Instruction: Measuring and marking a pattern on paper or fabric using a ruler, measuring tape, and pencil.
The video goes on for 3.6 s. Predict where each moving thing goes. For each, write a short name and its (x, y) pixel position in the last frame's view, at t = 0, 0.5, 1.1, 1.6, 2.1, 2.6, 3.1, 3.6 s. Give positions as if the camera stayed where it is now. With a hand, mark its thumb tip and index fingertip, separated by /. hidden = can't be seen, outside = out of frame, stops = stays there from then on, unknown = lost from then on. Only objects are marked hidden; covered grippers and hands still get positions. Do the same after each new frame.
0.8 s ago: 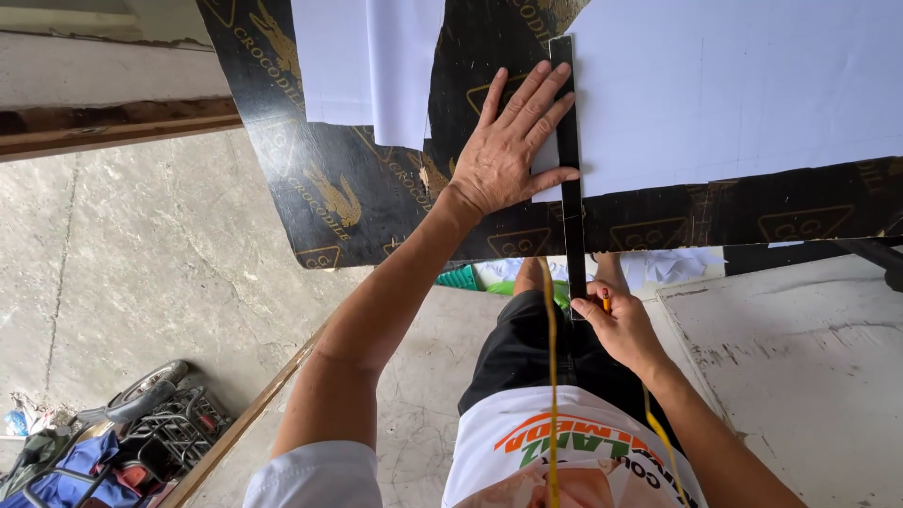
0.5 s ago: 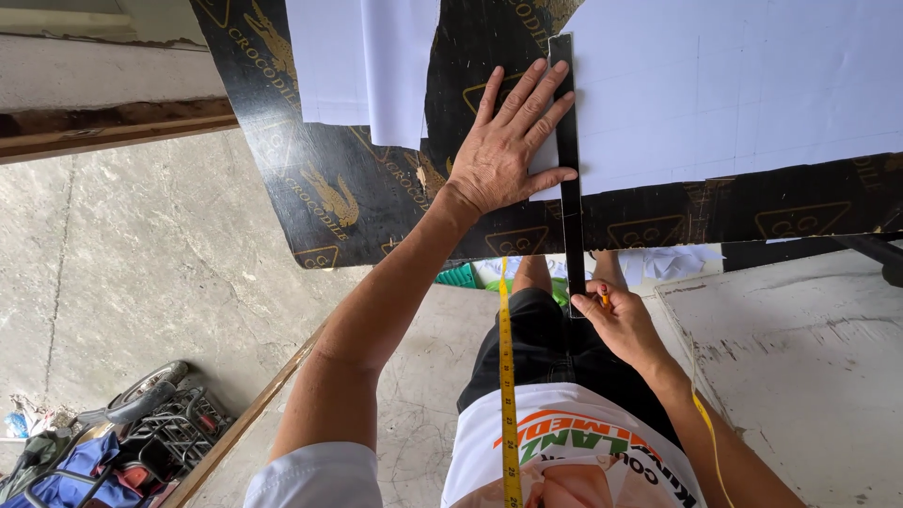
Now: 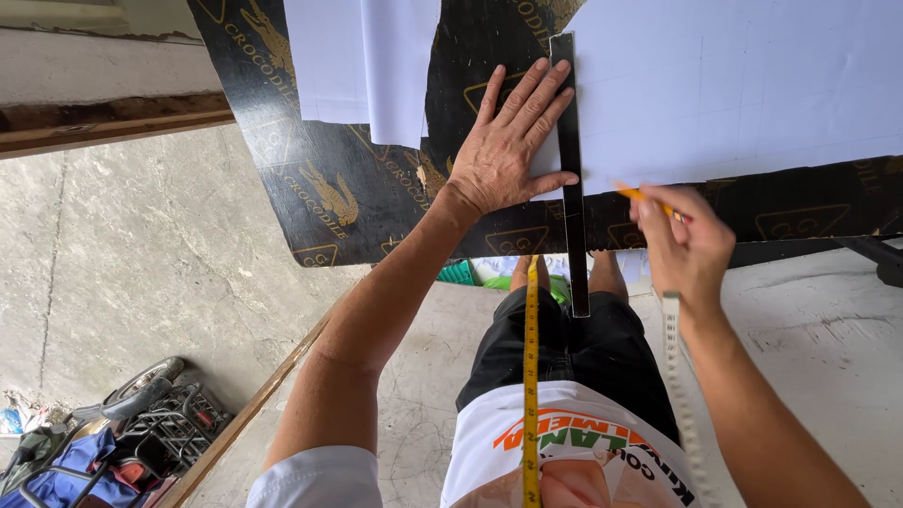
long metal ruler: (571, 175) (574, 174) (577, 163) outside outside stops
yellow pencil: (653, 205) (601, 113) hidden hidden outside outside outside (860, 203)
yellow measuring tape: (531, 381) (531, 381) (531, 381) (614, 376) outside outside (703, 400) (691, 397)
left hand: (585, 181)/(573, 87) (585, 181)/(575, 85) (593, 181)/(585, 86) (594, 330)/(560, 330) (846, 325)/(834, 318) (743, 205)/(756, 205) (663, 239)/(656, 239) (666, 250)/(662, 242)
right hand: (644, 205)/(641, 190) (599, 115)/(588, 87) (566, 282)/(578, 279) outside (861, 251)/(841, 283) (811, 268)/(798, 230) (898, 209)/(851, 235) (824, 198)/(795, 205)

